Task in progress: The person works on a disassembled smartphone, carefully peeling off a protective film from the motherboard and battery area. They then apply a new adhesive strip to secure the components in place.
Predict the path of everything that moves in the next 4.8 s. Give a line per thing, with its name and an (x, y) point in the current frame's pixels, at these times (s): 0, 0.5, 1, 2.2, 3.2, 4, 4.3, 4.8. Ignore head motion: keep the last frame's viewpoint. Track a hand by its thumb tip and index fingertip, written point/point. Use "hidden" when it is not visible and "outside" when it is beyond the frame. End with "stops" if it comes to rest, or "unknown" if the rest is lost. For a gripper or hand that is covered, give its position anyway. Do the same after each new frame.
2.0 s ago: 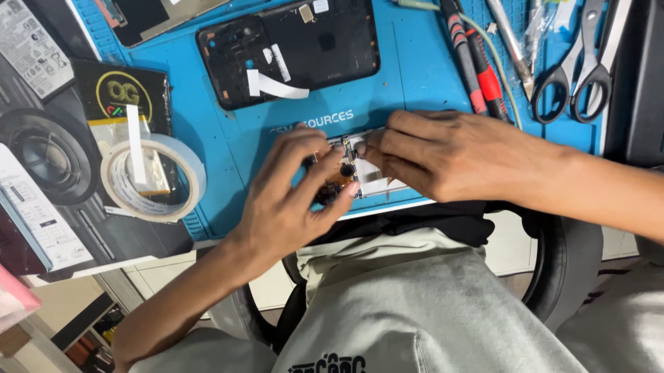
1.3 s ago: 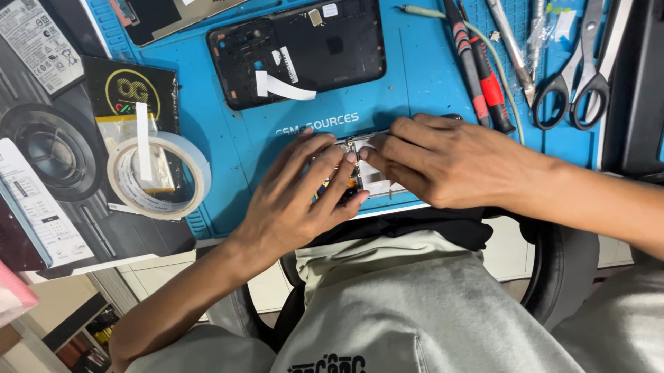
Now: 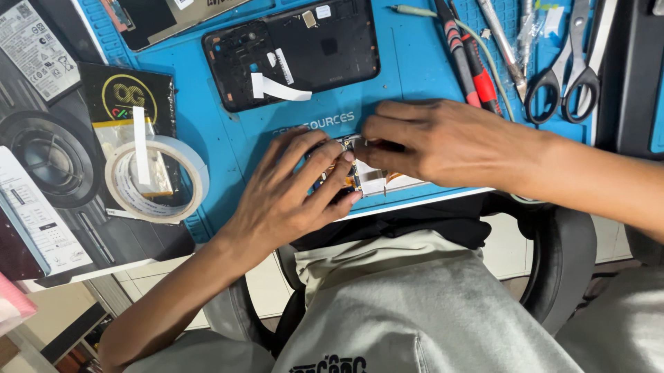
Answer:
left hand: (355, 194)/(343, 158) (351, 193)/(344, 158) (374, 202)/(340, 168) (362, 196)/(345, 167) (376, 198)/(343, 166) (357, 174)/(343, 137) (342, 157)/(336, 146) (334, 151)/(329, 144)
right hand: (395, 164)/(362, 147) (405, 156)/(369, 143) (406, 162)/(373, 147) outside (385, 137)/(364, 122) (454, 134)/(429, 116) (451, 138)/(430, 121) (424, 160)/(390, 129)

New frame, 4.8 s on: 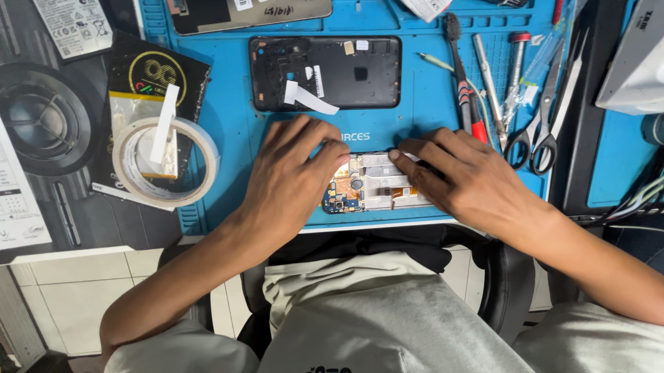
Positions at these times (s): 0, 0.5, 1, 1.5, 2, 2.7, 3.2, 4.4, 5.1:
left hand: (344, 163)/(341, 156) (333, 169)/(336, 161) (323, 173)/(334, 158) (329, 169)/(334, 156) (338, 166)/(332, 158) stops
right hand: (417, 183)/(395, 151) (402, 171)/(369, 149) (392, 164)/(363, 150) (393, 166)/(365, 151) (393, 171)/(365, 153) (386, 169)/(360, 155) (395, 168)/(358, 156) (406, 170)/(373, 156) (397, 174)/(376, 149)

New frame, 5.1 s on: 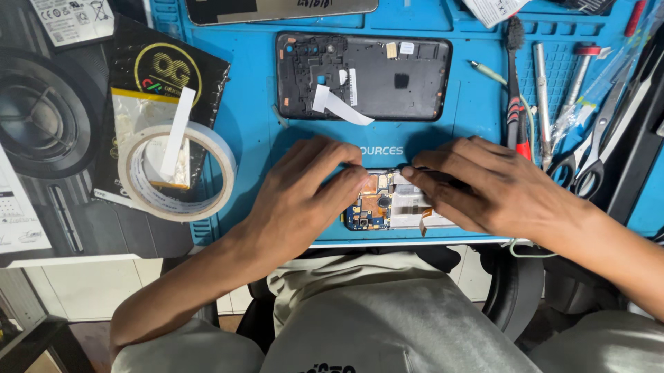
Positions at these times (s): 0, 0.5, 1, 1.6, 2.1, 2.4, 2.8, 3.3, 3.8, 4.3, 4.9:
left hand: (365, 189)/(355, 178) (350, 190)/(359, 170) (354, 189)/(354, 175) (349, 195)/(357, 173) (361, 190)/(358, 178) (353, 195)/(366, 179) (358, 202)/(362, 185) (352, 202)/(364, 188) (378, 221)/(377, 192) (390, 231)/(373, 197) (391, 235)/(376, 198)
right hand: (427, 194)/(409, 168) (423, 200)/(397, 168) (412, 197)/(392, 168) (428, 190)/(395, 172) (423, 197)/(391, 167) (411, 194)/(396, 174) (422, 188)/(407, 169) (467, 204)/(458, 180) (453, 222)/(453, 203) (418, 228)/(423, 216) (417, 225)/(422, 214)

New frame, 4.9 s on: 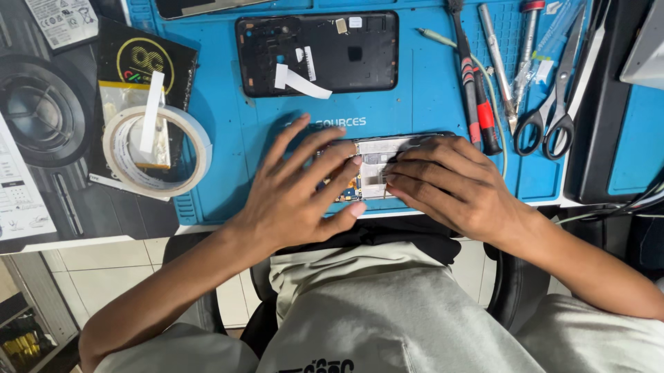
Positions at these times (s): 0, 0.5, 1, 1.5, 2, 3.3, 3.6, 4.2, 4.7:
left hand: (363, 202)/(349, 170) (358, 183)/(351, 164) (372, 209)/(338, 175) (367, 209)/(349, 177) (349, 201)/(347, 163) (360, 218)/(354, 185) (360, 217)/(355, 183) (363, 220)/(353, 187) (362, 208)/(349, 190)
right hand: (390, 192)/(391, 178) (392, 188)/(391, 172) (391, 190)/(391, 171) (395, 192)/(390, 174) (400, 196)/(377, 174) (393, 203)/(376, 180) (395, 205)/(373, 180) stops

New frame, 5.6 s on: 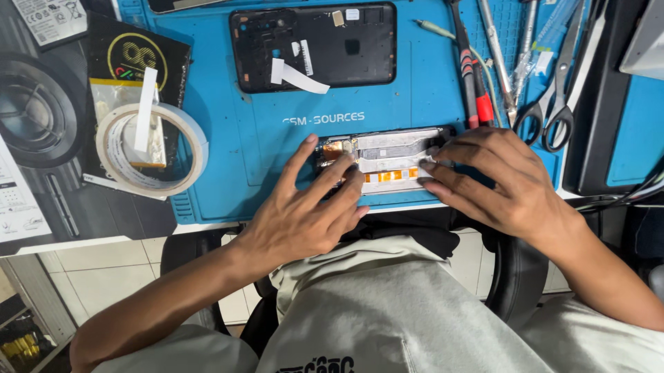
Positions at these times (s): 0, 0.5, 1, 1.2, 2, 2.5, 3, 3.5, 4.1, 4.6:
opened smartphone with exposed motherboard: (386, 161) (387, 164) (387, 167) (390, 169) (399, 212) (384, 172) (394, 169) stops
white adhesive strip: (145, 109) (145, 109) (145, 109) (145, 109) (145, 109) (161, 103) (287, 139) (387, 167) (394, 178) (407, 168)
left hand: (369, 216)/(350, 189) (352, 199)/(349, 173) (333, 200)/(324, 176) (315, 178)/(300, 155) (224, 131)/(174, 98) (147, 82)/(146, 90) (380, 182)/(373, 179) (387, 170)/(377, 164) (408, 184)/(408, 172) (391, 179)/(377, 183)
right hand: (431, 188)/(437, 170) (384, 199)/(382, 179) (376, 188)/(373, 172) (375, 187)/(373, 174) (387, 229)/(384, 194) (375, 198)/(375, 175) (432, 180)/(431, 160) (432, 178)/(433, 159) (429, 176)/(423, 163) (424, 183)/(420, 163)

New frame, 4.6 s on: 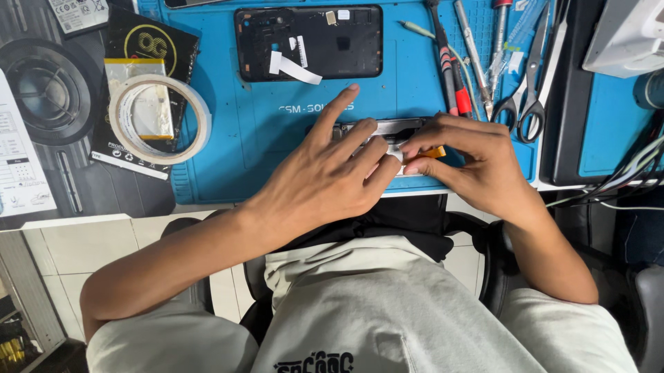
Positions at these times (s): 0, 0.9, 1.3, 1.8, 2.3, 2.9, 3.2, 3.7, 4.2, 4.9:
white adhesive strip: (393, 151) (384, 155) (378, 154) (373, 156) (379, 155) (381, 155) (381, 155) (380, 155) stops
left hand: (379, 162)/(366, 166) (355, 179)/(369, 162) (355, 184)/(367, 168) (354, 182)/(370, 165) (377, 170)/(370, 165) (376, 166)/(365, 166) (377, 165)/(370, 166) (376, 174)/(372, 173) (375, 176)/(370, 175) (366, 180)/(362, 168)
right hand: (410, 167)/(406, 149) (410, 168)/(406, 148) (417, 166)/(414, 144) (416, 167)/(413, 147) (422, 170)/(406, 155) (419, 169)/(402, 154) (421, 169)/(401, 155) (417, 168)/(399, 156) (415, 179)/(395, 161) (419, 186)/(402, 166)

